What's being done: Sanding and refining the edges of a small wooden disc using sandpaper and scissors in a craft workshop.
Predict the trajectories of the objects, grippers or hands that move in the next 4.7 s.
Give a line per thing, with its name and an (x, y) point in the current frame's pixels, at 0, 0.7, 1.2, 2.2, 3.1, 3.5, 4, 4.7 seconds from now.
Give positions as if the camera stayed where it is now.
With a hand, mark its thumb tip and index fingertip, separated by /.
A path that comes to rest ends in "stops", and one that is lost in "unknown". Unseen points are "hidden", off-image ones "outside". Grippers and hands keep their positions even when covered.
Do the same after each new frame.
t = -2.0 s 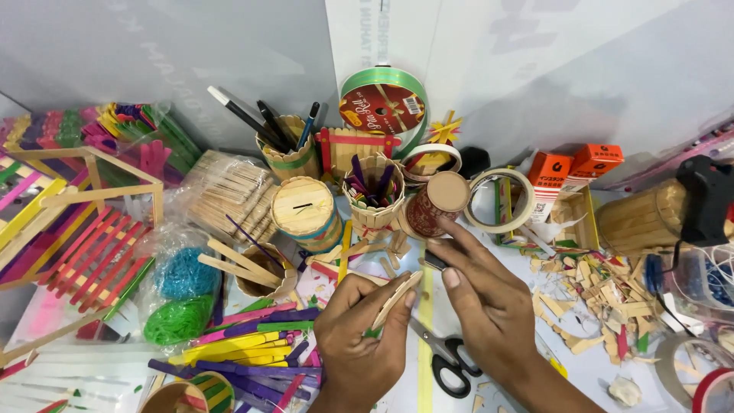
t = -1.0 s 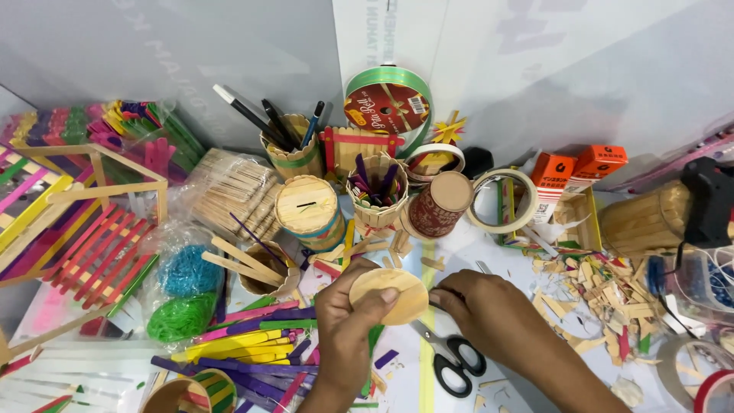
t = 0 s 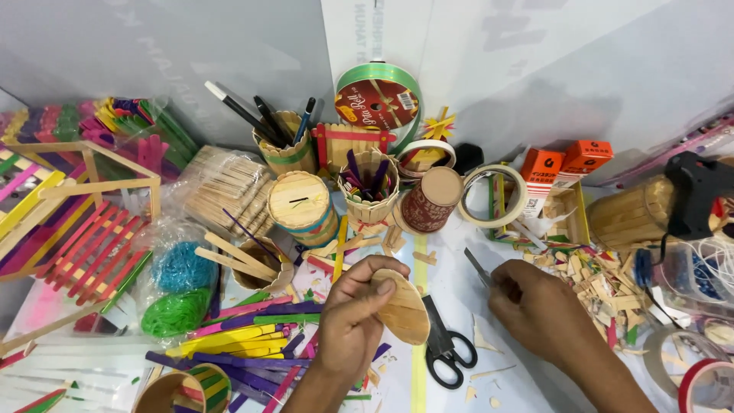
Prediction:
round wooden disc: (401, 306) (417, 335) (410, 331) (410, 344) (409, 349) stops
metal cutter blade: (478, 268) (447, 336) (420, 351) (418, 359) (418, 365) (418, 368) (419, 366) (422, 361)
left hand: (388, 286)/(401, 270) (409, 302)/(421, 297) (411, 284)/(417, 326) (419, 292)/(415, 332) (421, 297)/(417, 338) (424, 299)/(417, 340) (423, 303)/(417, 342) (419, 306)/(414, 345)
right hand: (496, 295)/(495, 290) (443, 347)/(442, 334) (419, 364)/(421, 347) (417, 372)/(416, 348) (420, 377)/(416, 354) (419, 379)/(412, 356) (420, 377)/(414, 353) (425, 373)/(420, 351)

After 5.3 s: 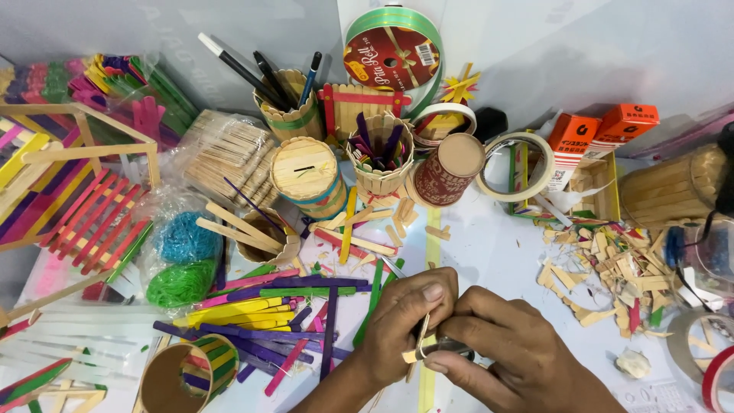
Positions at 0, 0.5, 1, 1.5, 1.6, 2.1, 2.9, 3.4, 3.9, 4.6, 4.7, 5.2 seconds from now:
round wooden disc: (421, 337) (420, 328) (461, 301) (455, 302) (456, 306) (456, 306) (428, 310) (412, 325) (417, 330) (414, 342) (412, 340) (415, 334)
metal cutter blade: (435, 349) (478, 338) (517, 342) (520, 338) (523, 320) (531, 297) (489, 318) (432, 345) (432, 350) (454, 335) (453, 337) (430, 353)
left hand: (440, 288)/(431, 328) (412, 265)/(426, 301) (455, 291)/(457, 284) (447, 290)/(452, 300) (450, 287)/(451, 297) (461, 296)/(459, 298) (425, 279)/(441, 273) (417, 273)/(416, 312) (425, 278)/(419, 318) (431, 290)/(422, 329) (430, 287)/(420, 324) (430, 285)/(418, 322)
right hand: (434, 360)/(431, 331) (444, 364)/(442, 317) (467, 310)/(475, 299) (460, 314)/(464, 302) (461, 319)/(462, 305) (471, 323)/(472, 314) (495, 322)/(470, 310) (432, 358)/(437, 331) (434, 363)/(432, 332) (454, 343)/(453, 320) (454, 346)/(457, 324) (431, 367)/(429, 338)

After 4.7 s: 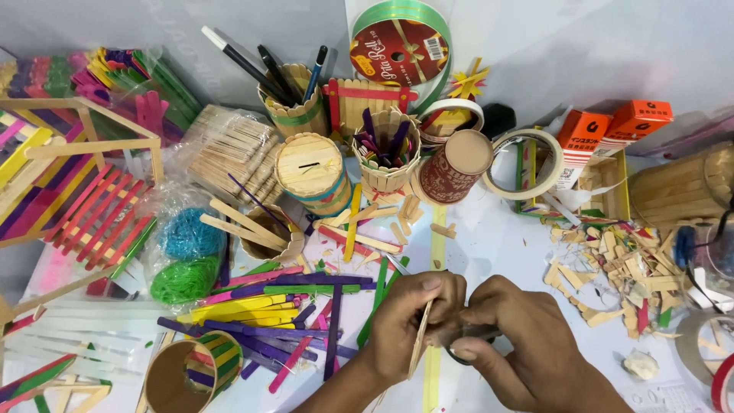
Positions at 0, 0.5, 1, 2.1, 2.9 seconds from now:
round wooden disc: (420, 337) (422, 330) (422, 329) (422, 329) (419, 311)
metal cutter blade: (461, 334) (437, 350) (439, 342) (439, 346) (507, 321)
left hand: (438, 284)/(427, 321) (438, 282)/(426, 319) (438, 281)/(426, 318) (439, 281)/(426, 321) (403, 254)/(404, 292)
right hand: (462, 343)/(464, 321) (439, 364)/(436, 335) (440, 355)/(434, 331) (439, 358)/(436, 331) (445, 337)/(451, 317)

